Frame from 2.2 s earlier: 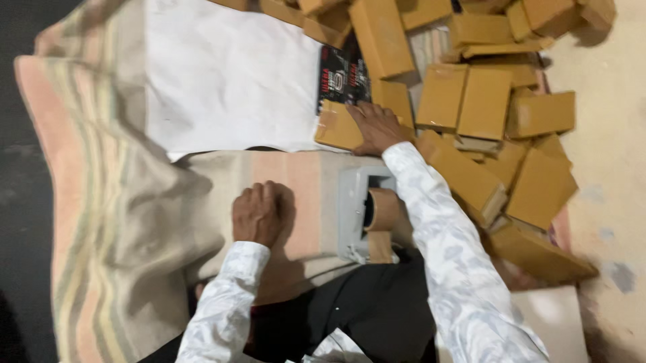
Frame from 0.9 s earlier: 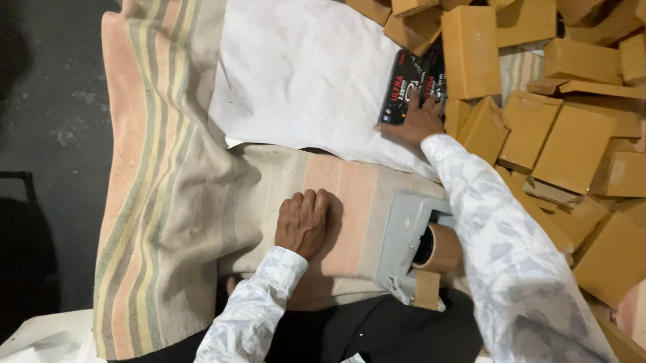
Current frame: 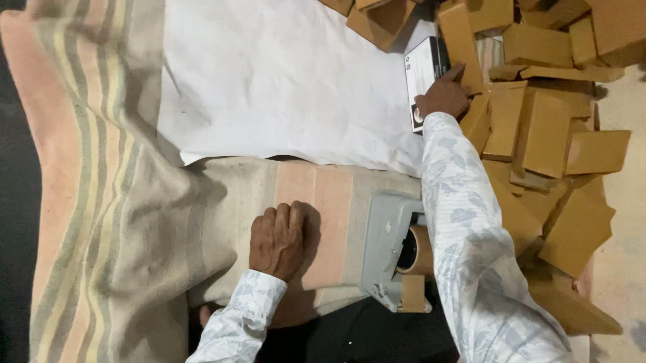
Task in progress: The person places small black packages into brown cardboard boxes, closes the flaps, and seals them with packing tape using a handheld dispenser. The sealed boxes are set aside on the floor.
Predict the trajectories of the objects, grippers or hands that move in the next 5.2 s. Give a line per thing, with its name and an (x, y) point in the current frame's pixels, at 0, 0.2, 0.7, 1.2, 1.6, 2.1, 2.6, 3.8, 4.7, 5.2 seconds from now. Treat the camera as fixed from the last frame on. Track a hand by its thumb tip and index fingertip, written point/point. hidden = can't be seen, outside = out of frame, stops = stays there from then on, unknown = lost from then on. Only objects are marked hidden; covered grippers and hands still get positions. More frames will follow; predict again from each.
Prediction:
pair of black ULTRA packages: (426, 81) (429, 86) (382, 106) (288, 118) stops
black ULTRA package: hidden hidden hidden (435, 98) (435, 98) (441, 93) (444, 107) (440, 112) (416, 87) (325, 112)
right hand: (419, 100)/(463, 65) (426, 105)/(458, 79) (393, 121)/(406, 95) (343, 131)/(354, 120) (413, 123)/(427, 117) (428, 112)/(461, 89) (435, 131)/(459, 105) (402, 132)/(437, 121) (434, 128)/(431, 63) (347, 154)/(329, 97)

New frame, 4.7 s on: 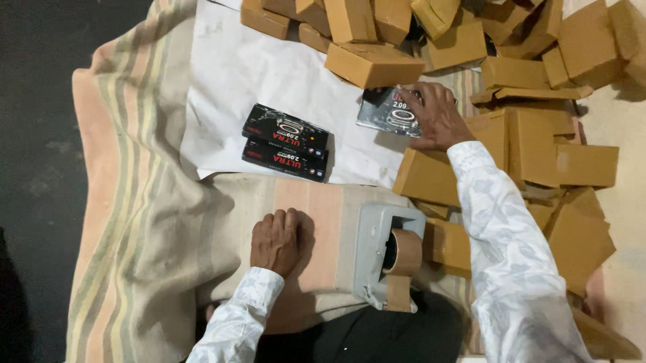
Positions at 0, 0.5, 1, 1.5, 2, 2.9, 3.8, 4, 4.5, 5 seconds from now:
black ULTRA package: (392, 111) (312, 134) (296, 141) stops
taped brown cardboard box: (373, 65) (373, 65) (340, 94) (341, 138) (326, 214) (426, 130) (427, 87) stops
left hand: (300, 227)/(292, 214) (299, 223)/(292, 211) (296, 218)/(289, 208) (270, 186)/(287, 187) (292, 224)/(274, 189) (312, 220)/(304, 193) (307, 236)/(295, 207) stops
right hand: (415, 145)/(403, 91) (334, 169)/(314, 122) (323, 107)/(296, 61) (351, 182)/(395, 84) (371, 247)/(386, 187) (446, 214)/(437, 191) (445, 82)/(439, 79) (409, 261)/(397, 265) outside outside

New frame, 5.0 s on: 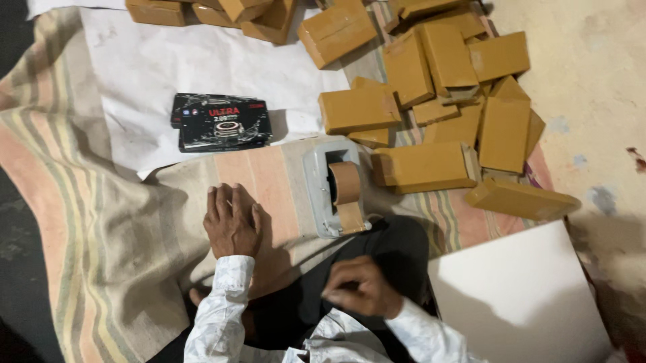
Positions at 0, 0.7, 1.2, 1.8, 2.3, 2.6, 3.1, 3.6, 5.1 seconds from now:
pair of black ULTRA packages: (192, 107) (192, 107) (192, 107) (192, 107) (192, 107) (219, 129) (236, 129) (226, 124) (226, 124)
black ULTRA package: (225, 123) (225, 123) (215, 123) (237, 129) (251, 126) (275, 121) stops
left hand: (254, 206)/(235, 185) (254, 208)/(236, 187) (252, 206)/(229, 184) (250, 211)/(228, 186) (246, 211)/(223, 185) (255, 215)/(232, 190) (257, 213)/(236, 189) (254, 203)/(235, 181) (245, 196)/(243, 190)
right hand: (334, 294)/(332, 294) (307, 292)/(310, 294) (224, 121)/(221, 96) (244, 143)/(238, 107) (249, 135)/(239, 100) (188, 167)/(177, 144) (208, 162)/(207, 140) (266, 282)/(291, 276) (295, 258)/(307, 259)

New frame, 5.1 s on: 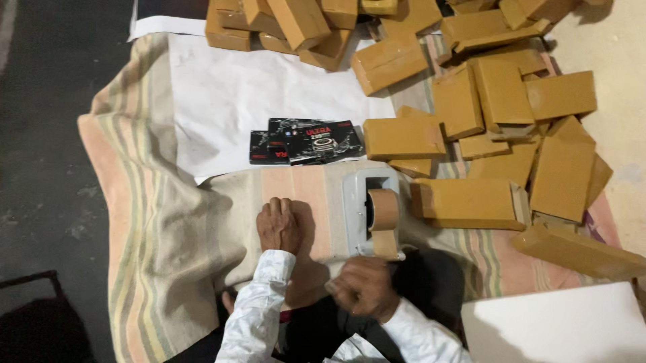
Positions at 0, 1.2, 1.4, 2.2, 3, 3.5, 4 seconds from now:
pair of black ULTRA packages: (275, 143) (275, 143) (275, 143) (289, 82) (277, 91) (291, 117) (284, 113)
black ULTRA package: (324, 141) (313, 141) (312, 144) (291, 88) (276, 106) (291, 132) (285, 131)
left hand: (288, 213)/(287, 207) (287, 208)/(286, 203) (287, 210)/(285, 205) (293, 203)/(291, 200) (293, 199)/(291, 197) (296, 197)/(292, 195) (299, 194)/(293, 190)
right hand: (332, 282)/(343, 284) (310, 163)/(295, 112) (303, 157)/(298, 122) (289, 116)/(294, 98) (289, 90)/(294, 93) (300, 109)/(291, 126) (380, 95)/(355, 90)

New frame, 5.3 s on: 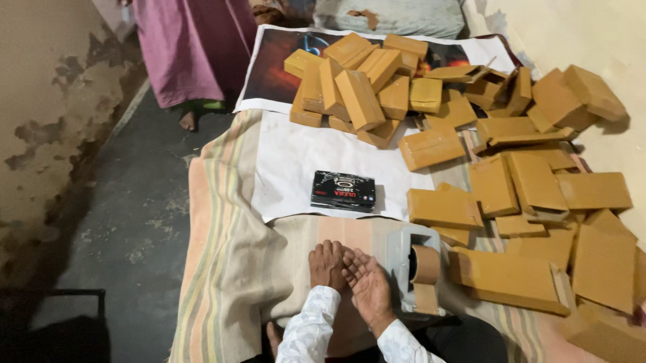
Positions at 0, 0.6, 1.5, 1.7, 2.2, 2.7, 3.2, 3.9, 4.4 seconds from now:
left hand: (340, 260)/(338, 252) (341, 287)/(340, 263) (343, 299)/(334, 272) (343, 302)/(335, 274) (346, 303)/(338, 275) (349, 299)/(339, 272) (340, 275)/(333, 277) stops
right hand: (375, 258)/(356, 250) (370, 289)/(354, 277) (577, 131)/(559, 130) (569, 136)/(550, 138) (548, 148)/(530, 148) (474, 233)/(448, 244) (447, 293)/(433, 314) (367, 310)/(345, 309) (353, 327)/(335, 329)

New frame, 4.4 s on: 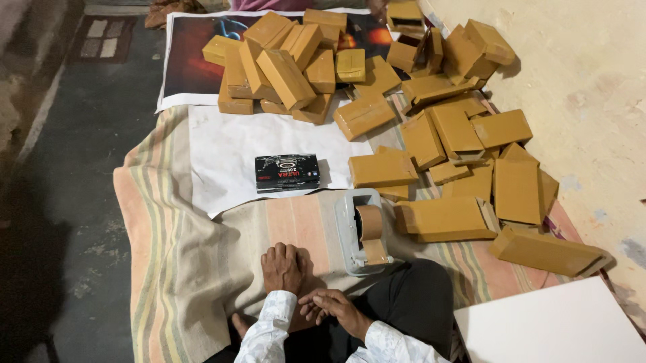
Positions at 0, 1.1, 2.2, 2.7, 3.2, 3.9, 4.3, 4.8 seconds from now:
open brown cardboard box: hidden hidden (466, 252) (466, 252) (480, 247) (255, 243) (261, 233) (263, 241)
left hand: (300, 256)/(293, 255) (300, 256)/(293, 256) (298, 255)/(292, 256) (300, 257)/(294, 255) (303, 255)/(296, 254) (238, 242)/(220, 229) (242, 238)/(229, 214) (296, 287)/(293, 273)
right hand: (318, 296)/(303, 303) (310, 305)/(302, 307) (306, 309)/(301, 309) (323, 322)/(321, 308) (459, 253)/(457, 247) (301, 268)/(290, 276) (305, 242)/(287, 231) (264, 231)/(252, 193)

